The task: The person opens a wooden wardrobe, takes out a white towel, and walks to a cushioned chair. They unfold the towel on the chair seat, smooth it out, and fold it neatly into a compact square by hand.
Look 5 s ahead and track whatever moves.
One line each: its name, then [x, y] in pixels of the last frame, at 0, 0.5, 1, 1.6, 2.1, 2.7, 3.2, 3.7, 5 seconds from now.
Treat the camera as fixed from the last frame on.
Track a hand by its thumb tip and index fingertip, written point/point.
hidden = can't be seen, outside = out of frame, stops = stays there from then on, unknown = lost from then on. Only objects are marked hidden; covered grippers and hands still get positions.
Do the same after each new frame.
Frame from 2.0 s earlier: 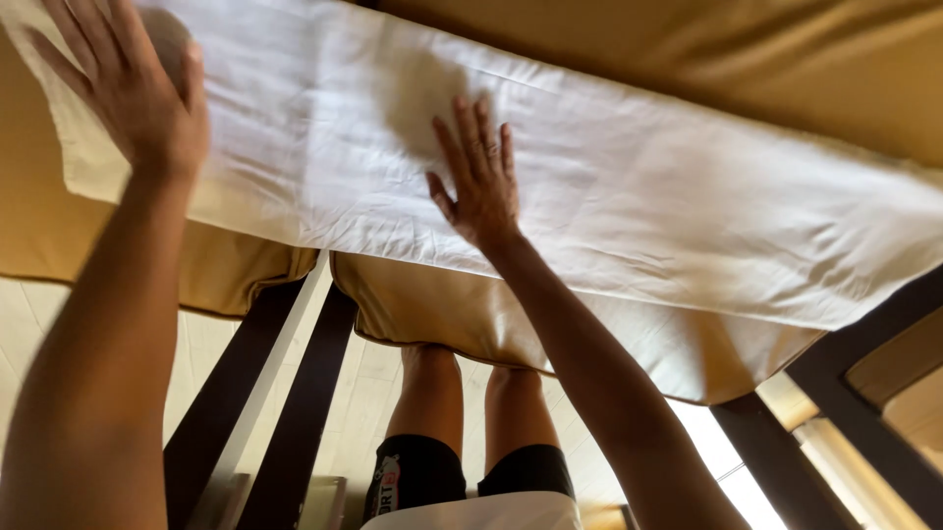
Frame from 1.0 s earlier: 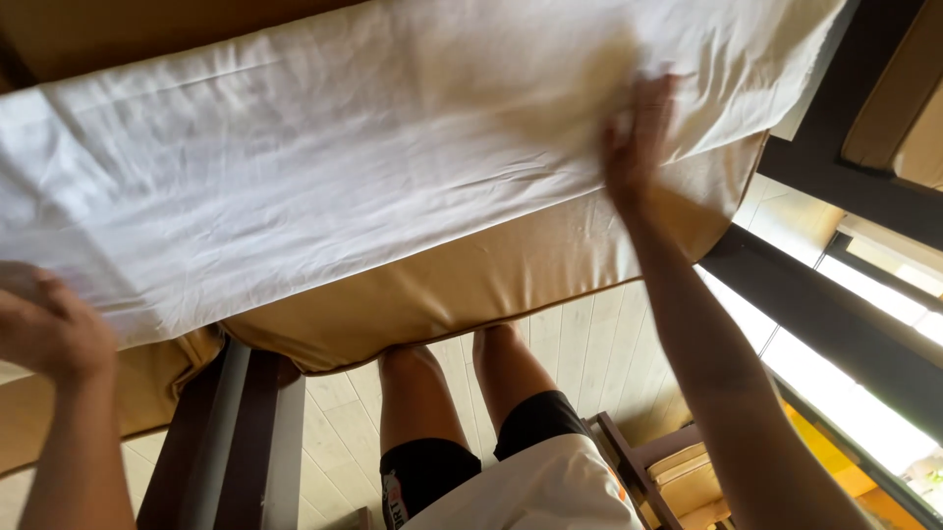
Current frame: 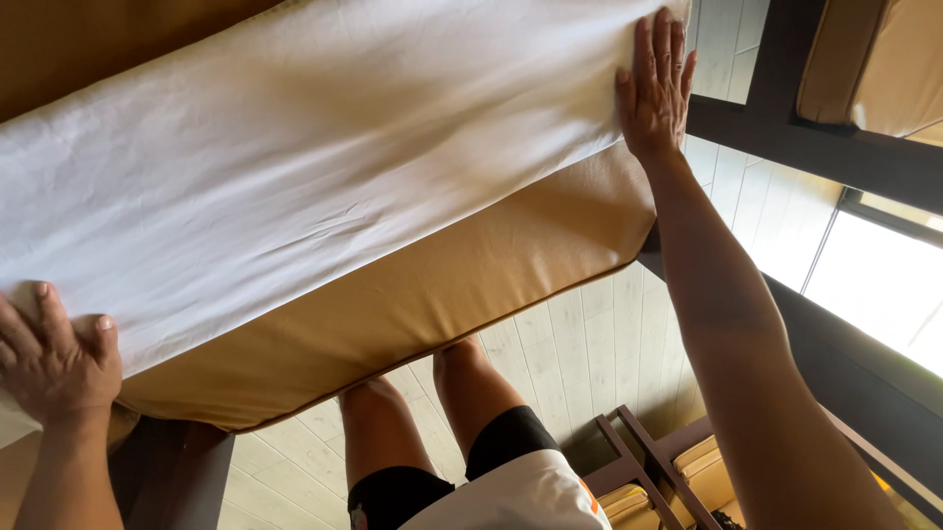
white cloth towel: [280, 177] [280, 177] [280, 177] [196, 220] [149, 230] [224, 189] [207, 200] [182, 215] [255, 179]
left hand: [101, 319]/[45, 282] outside outside outside outside [153, 294]/[77, 286] [178, 329]/[130, 329] [169, 352]/[107, 346] [216, 335]/[179, 324]
right hand: [624, 71]/[644, 23] [448, 212]/[450, 168] [283, 224]/[276, 168] [285, 224]/[281, 166] [294, 222]/[281, 173] [290, 225]/[272, 178] [273, 234]/[258, 186] [60, 313]/[67, 259] [202, 310]/[188, 253]

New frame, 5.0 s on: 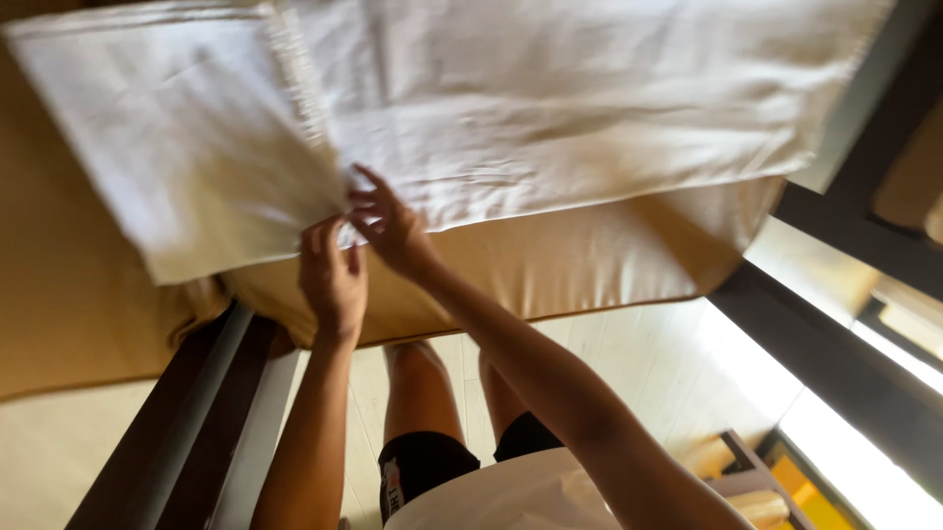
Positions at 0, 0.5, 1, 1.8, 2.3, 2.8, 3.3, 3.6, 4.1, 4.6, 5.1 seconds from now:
white cloth towel: [449, 115] [453, 127] [478, 128] [464, 115] [484, 107] [383, 122] [382, 121] [383, 125] [377, 122] stops
left hand: [361, 245]/[347, 221] [378, 240]/[360, 218] [390, 236]/[369, 218] [465, 211]/[460, 190] [453, 218]/[443, 195] [501, 184]/[481, 166] [560, 146]/[542, 147] [561, 149]/[549, 152] [583, 103]/[543, 110] [556, 104]/[498, 55] [543, 168]/[513, 132]
right hand: [355, 218]/[363, 163] [490, 204]/[492, 179] [804, 139]/[828, 148] [810, 141]/[783, 143] [811, 133]/[825, 133] [528, 203]/[512, 174] [543, 223]/[536, 198] [561, 228]/[570, 198] [603, 201]/[644, 160] [639, 202]/[648, 162] [648, 205]/[650, 164]

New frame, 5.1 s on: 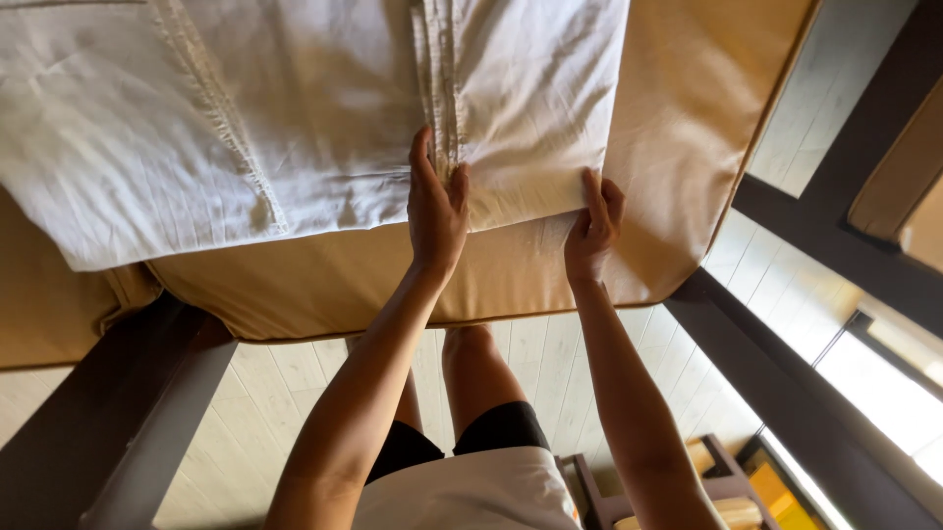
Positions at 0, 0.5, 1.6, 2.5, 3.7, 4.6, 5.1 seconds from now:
white cloth towel: [324, 115] [334, 117] [249, 145] [351, 136] [226, 141] [247, 140] [288, 151]
left hand: [466, 171]/[432, 133] [283, 166]/[183, 133] outside outside [320, 189]/[288, 168] [449, 253]/[452, 205] [500, 263]/[505, 234]
right hand: [588, 213]/[586, 171] [579, 177]/[591, 185] [614, 139]/[618, 132] [668, 192]/[673, 190] [481, 182]/[506, 163] [466, 104]/[490, 105] [535, 168]/[539, 152]

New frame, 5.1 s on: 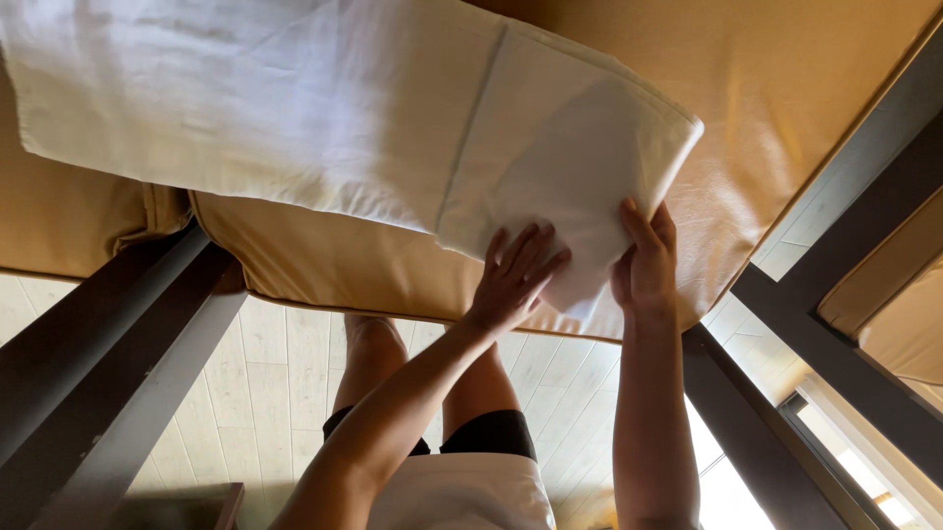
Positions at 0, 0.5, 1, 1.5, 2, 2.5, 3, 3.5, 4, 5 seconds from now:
white cloth towel: [390, 125] [297, 102] [274, 99] [268, 106] [280, 107] [440, 164] [399, 137] [416, 135] [280, 176] [409, 123]
left hand: [545, 277]/[570, 253] [338, 231]/[323, 221] [291, 163]/[255, 163] [281, 191]/[274, 190] [452, 256]/[421, 201] [495, 353]/[500, 293] [289, 209]/[253, 172] [347, 211]/[290, 166] [331, 273]/[301, 242] [258, 145]/[255, 141]
right hand: [630, 201]/[632, 189] [359, 183]/[365, 150] [485, 103]/[521, 79] [464, 40]/[492, 0] [452, 115]/[464, 129] [561, 229]/[578, 205] [446, 164]/[470, 146] [467, 158]/[479, 159] [332, 323]/[319, 283] [421, 287]/[417, 249]

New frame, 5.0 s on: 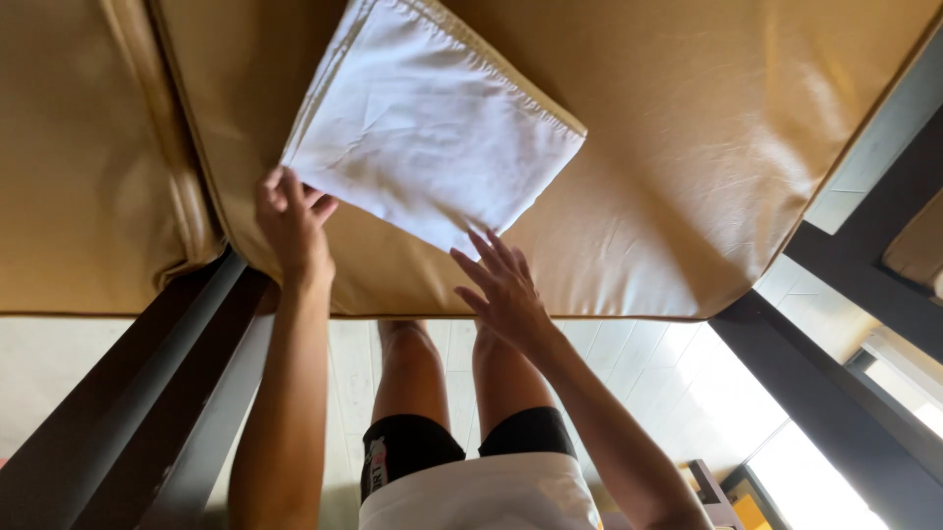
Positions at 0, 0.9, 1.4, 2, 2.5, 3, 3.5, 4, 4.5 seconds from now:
white cloth towel: [427, 125] [432, 144] [448, 144] [462, 157] [464, 161] [455, 166] [459, 167] [471, 162] [460, 149]
left hand: [285, 169]/[281, 165] [299, 119]/[284, 102] [328, 88]/[308, 65] [380, 87]/[370, 49] [362, 88]/[358, 80] [329, 144]/[330, 126] [387, 154]/[381, 100] [422, 112]/[429, 90] [457, 51]/[455, 51]
right hand: [459, 289]/[450, 251] [556, 186]/[560, 176] [551, 210]/[564, 200] [552, 201]/[569, 178] [559, 214]/[567, 208] [522, 258]/[529, 236] [524, 231]/[532, 204] [551, 220]/[562, 197] [514, 150]/[530, 128]

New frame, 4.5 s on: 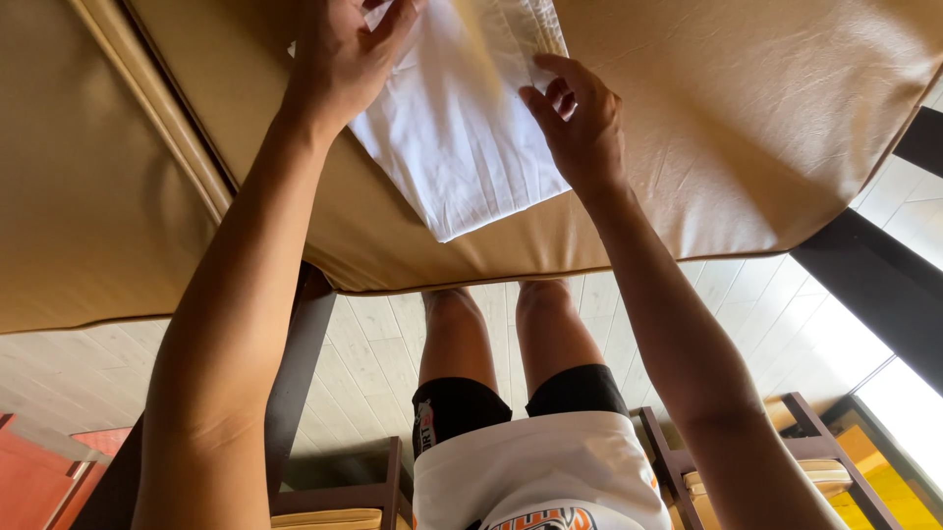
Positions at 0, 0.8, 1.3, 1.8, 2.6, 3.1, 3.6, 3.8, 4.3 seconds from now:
right hand: [525, 94]/[538, 64] [548, 88]/[562, 66] [544, 96]/[554, 76] [535, 102]/[560, 65] [562, 143]/[574, 106] [569, 185]/[559, 160] [547, 222]/[544, 207] [553, 224]/[549, 212] [552, 213]/[549, 205]

